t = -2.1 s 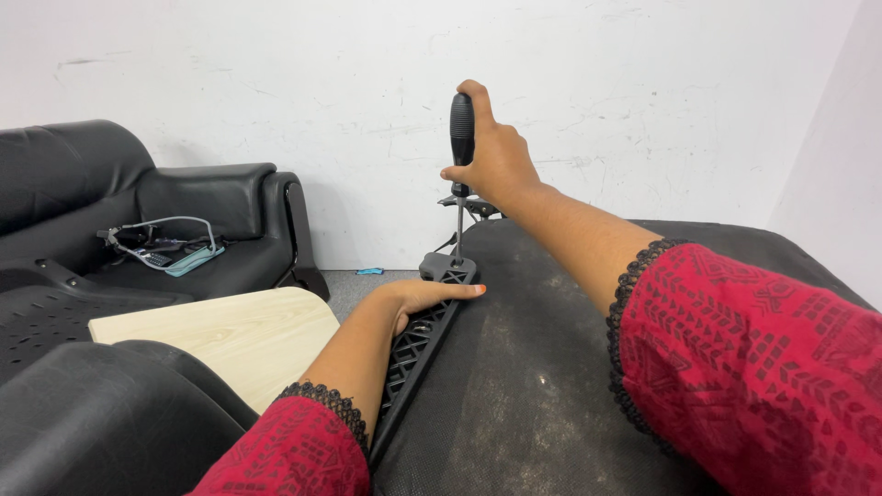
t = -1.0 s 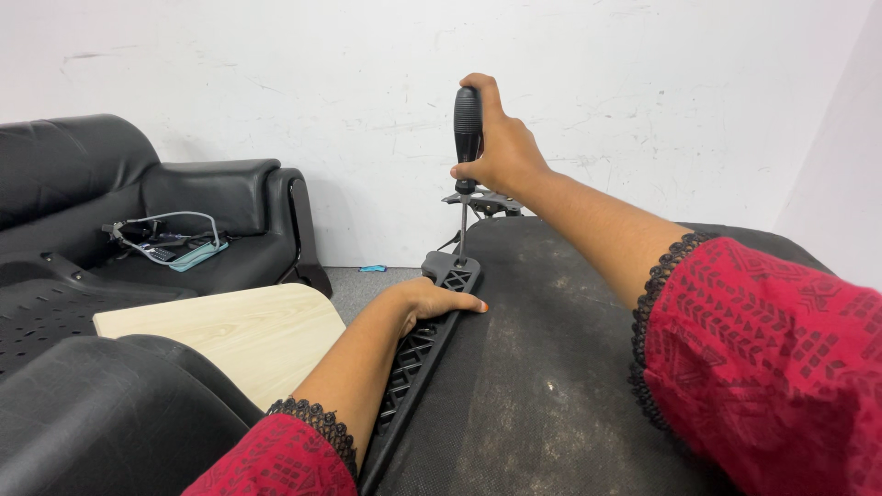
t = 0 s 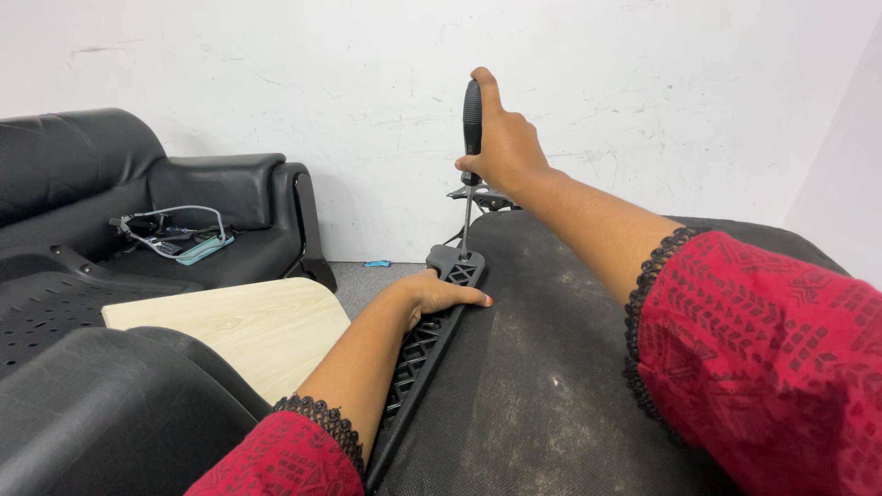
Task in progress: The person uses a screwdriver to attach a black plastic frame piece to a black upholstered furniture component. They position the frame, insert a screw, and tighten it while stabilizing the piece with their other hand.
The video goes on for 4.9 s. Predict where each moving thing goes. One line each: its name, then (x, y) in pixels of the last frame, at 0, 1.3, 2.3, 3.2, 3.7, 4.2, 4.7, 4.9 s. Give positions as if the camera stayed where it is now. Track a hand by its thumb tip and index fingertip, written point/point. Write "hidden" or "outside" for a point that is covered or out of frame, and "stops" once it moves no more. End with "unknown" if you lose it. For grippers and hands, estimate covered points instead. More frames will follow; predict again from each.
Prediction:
black-handled screwdriver: (471, 163) (454, 163) (450, 167) (454, 164) (468, 164) (459, 166) stops
left hand: (487, 303)/(438, 289) (485, 304)/(441, 289) (485, 303)/(442, 288) (485, 304)/(441, 288) (484, 304)/(438, 287) (484, 303)/(438, 291) (492, 273)/(451, 284) (492, 271)/(448, 280)
right hand: (462, 168)/(481, 70) (446, 171)/(452, 71) (445, 175)/(439, 75) (445, 172)/(447, 75) (463, 171)/(473, 72) (453, 175)/(449, 76) (442, 164)/(449, 74) (438, 157)/(447, 78)

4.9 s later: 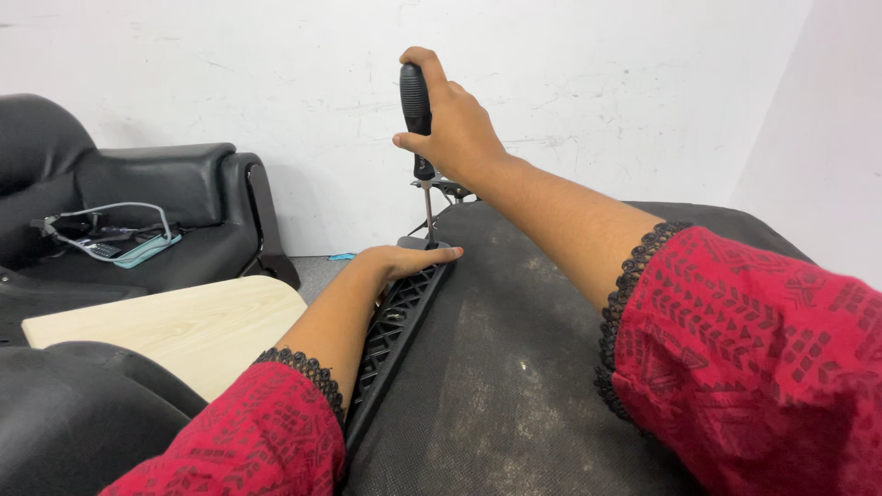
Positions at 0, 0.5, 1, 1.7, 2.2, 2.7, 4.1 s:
left hand: (458, 259)/(415, 271) (465, 269)/(420, 236) (465, 267)/(407, 231) (463, 277)/(393, 239) stops
right hand: (399, 143)/(405, 59) (415, 156)/(418, 56) (416, 147)/(427, 59) (413, 153)/(420, 52) (419, 154)/(420, 58) (421, 159)/(414, 63) (393, 105)/(398, 73)

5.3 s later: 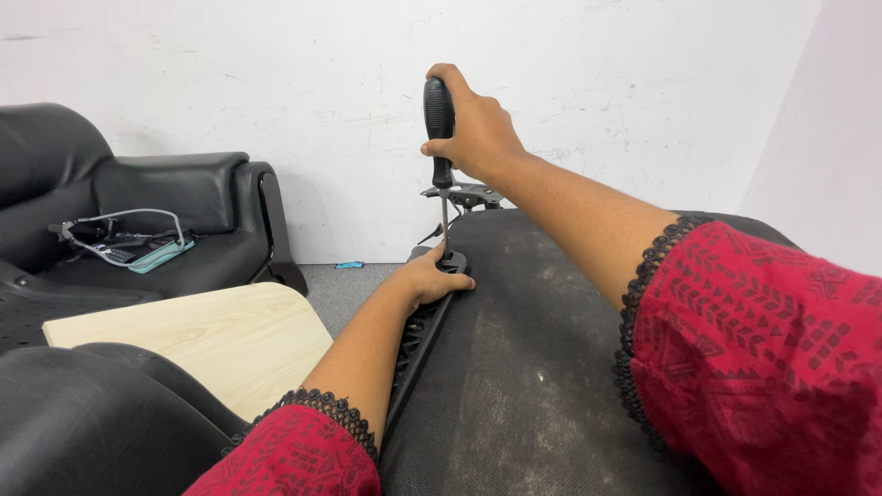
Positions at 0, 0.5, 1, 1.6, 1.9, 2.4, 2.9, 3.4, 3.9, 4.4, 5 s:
black-handled screwdriver: (441, 163) (443, 165) (441, 165) (441, 165) (446, 164) (447, 164) (453, 166) (479, 170) (440, 164) (436, 163) (429, 166)
left hand: (471, 289)/(442, 248) (470, 290)/(441, 245) (468, 289)/(443, 249) (470, 287)/(445, 252) (469, 288)/(448, 252) (468, 289)/(448, 248) (466, 290)/(444, 249) (465, 290)/(444, 247) (464, 288)/(415, 251) (474, 296)/(442, 294) (472, 299)/(432, 296)
right hand: (426, 153)/(430, 78) (433, 160)/(435, 76) (434, 161)/(426, 81) (436, 167)/(436, 74) (439, 167)/(440, 73) (438, 163)/(446, 74) (446, 165)/(449, 84) (466, 149)/(493, 91) (425, 149)/(442, 78) (429, 156)/(434, 77) (422, 163)/(410, 77)

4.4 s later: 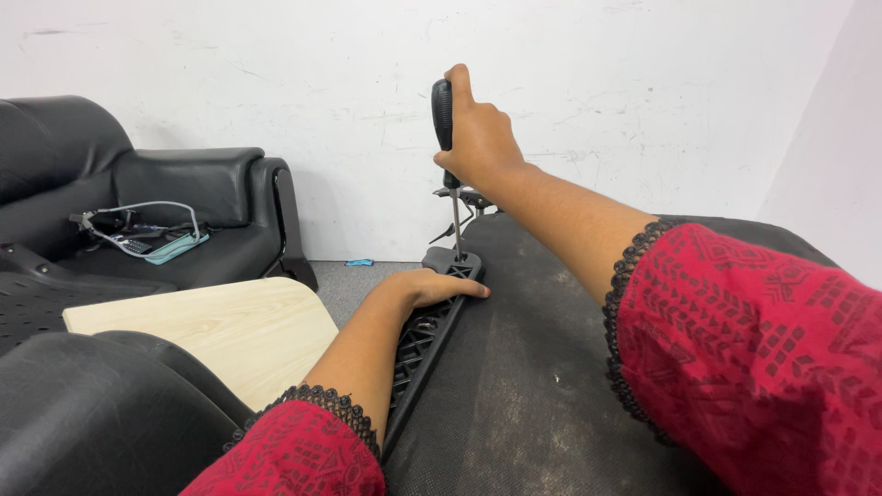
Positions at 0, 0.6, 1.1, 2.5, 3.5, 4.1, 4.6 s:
right hand: (442, 159)/(449, 80) (435, 166)/(425, 80) (433, 135)/(447, 86) (432, 101)/(450, 85) (447, 104)/(443, 74) (431, 95)/(427, 76) (428, 98)/(434, 82)

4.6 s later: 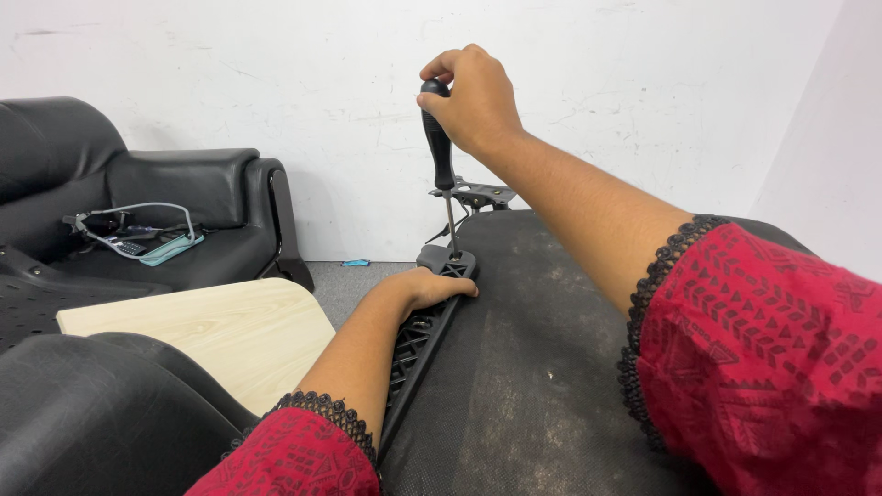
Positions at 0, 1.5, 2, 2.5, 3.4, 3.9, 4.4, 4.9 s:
right hand: (425, 97)/(430, 81) (437, 110)/(429, 80) (429, 108)/(444, 91) (432, 112)/(435, 88) (431, 107)/(445, 86) (445, 98)/(432, 69) (438, 94)/(443, 76) (430, 108)/(441, 86)

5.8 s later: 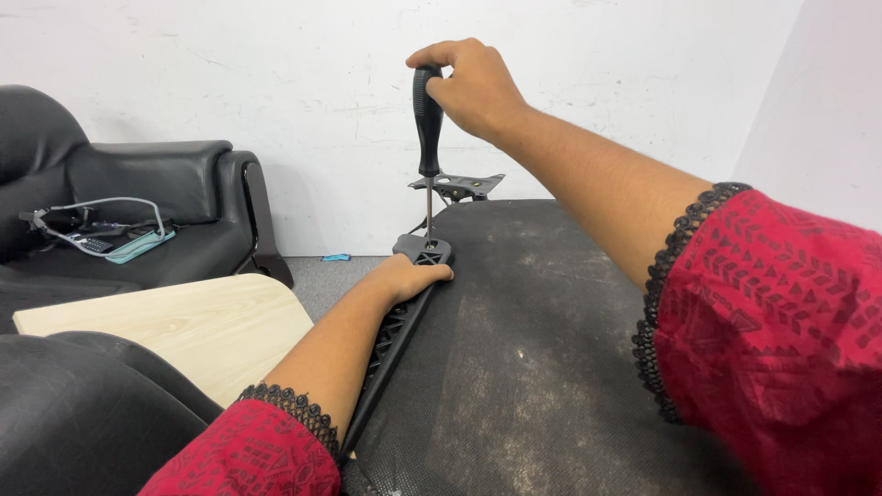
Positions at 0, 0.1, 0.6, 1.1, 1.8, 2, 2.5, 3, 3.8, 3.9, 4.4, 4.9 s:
right hand: (431, 85)/(412, 60) (426, 89)/(413, 67) (408, 98)/(401, 69) (428, 91)/(431, 70) (441, 87)/(439, 68) (434, 82)/(437, 73) (442, 81)/(427, 66) (434, 83)/(429, 64) (427, 94)/(432, 71) (420, 93)/(432, 75) (425, 85)/(423, 64) (428, 87)/(416, 62)

